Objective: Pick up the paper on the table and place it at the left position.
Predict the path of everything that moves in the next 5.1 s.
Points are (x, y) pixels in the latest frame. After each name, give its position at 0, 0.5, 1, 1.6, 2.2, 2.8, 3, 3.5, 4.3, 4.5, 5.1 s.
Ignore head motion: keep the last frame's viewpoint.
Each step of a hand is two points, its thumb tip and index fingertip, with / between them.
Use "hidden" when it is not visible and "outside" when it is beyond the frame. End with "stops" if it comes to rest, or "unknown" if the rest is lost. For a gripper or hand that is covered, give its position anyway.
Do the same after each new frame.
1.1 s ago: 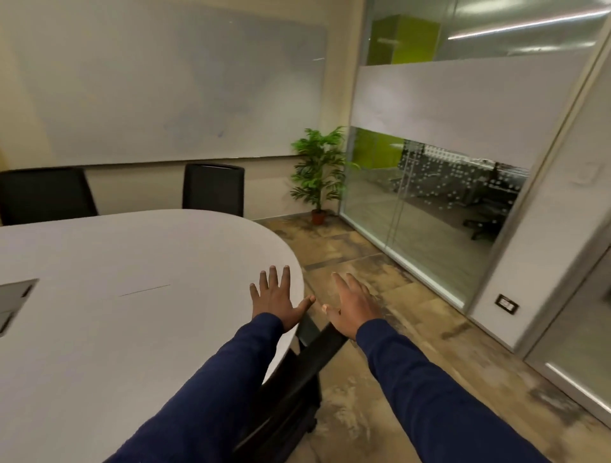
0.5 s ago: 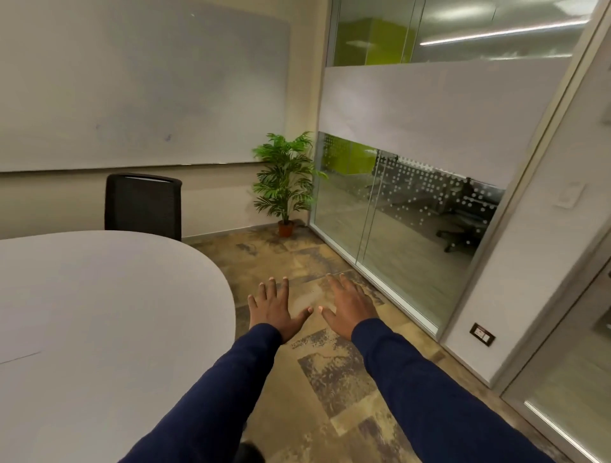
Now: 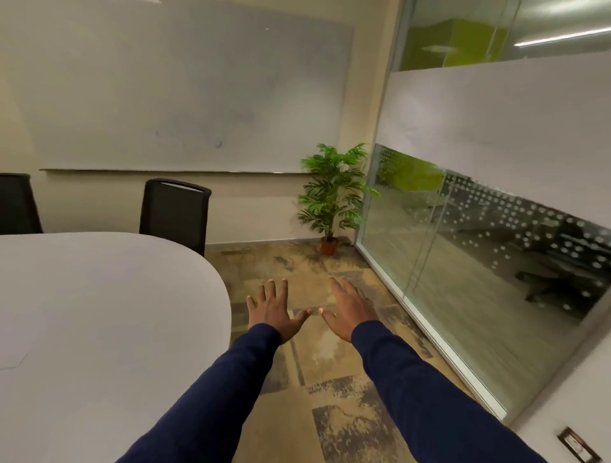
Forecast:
white sheet of paper: (12, 345) (12, 345) (12, 345) (12, 345) (12, 345) (12, 345) (12, 345) outside outside outside outside
left hand: (310, 307)/(283, 277) (259, 258)/(231, 245) (183, 231)/(154, 225) (86, 265)/(40, 275) (68, 307)/(31, 335) (46, 327)/(12, 355) (43, 330)/(8, 357) outside outside outside outside
right hand: (321, 308)/(332, 277) (271, 255)/(272, 232) (191, 225)/(188, 208) (97, 254)/(82, 242) (72, 297)/(47, 294) (56, 323)/(33, 320) (56, 328)/(33, 325) (56, 326)/(33, 324) (1, 290)/outside outside outside

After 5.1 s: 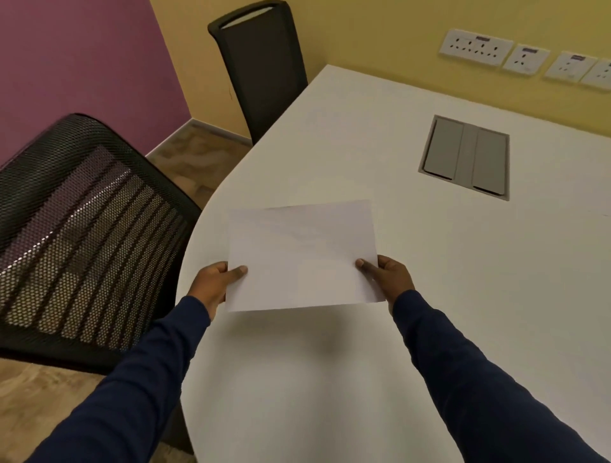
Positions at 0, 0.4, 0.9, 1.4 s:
white sheet of paper: (303, 256) (284, 270) (279, 276) (278, 274)
left hand: (248, 269)/(243, 273) (235, 272)/(219, 278) (234, 279)/(224, 282) (257, 292)/(232, 267)
right hand: (356, 262)/(359, 266) (325, 264)/(331, 274) (315, 269)/(326, 272) (304, 294)/(320, 274)

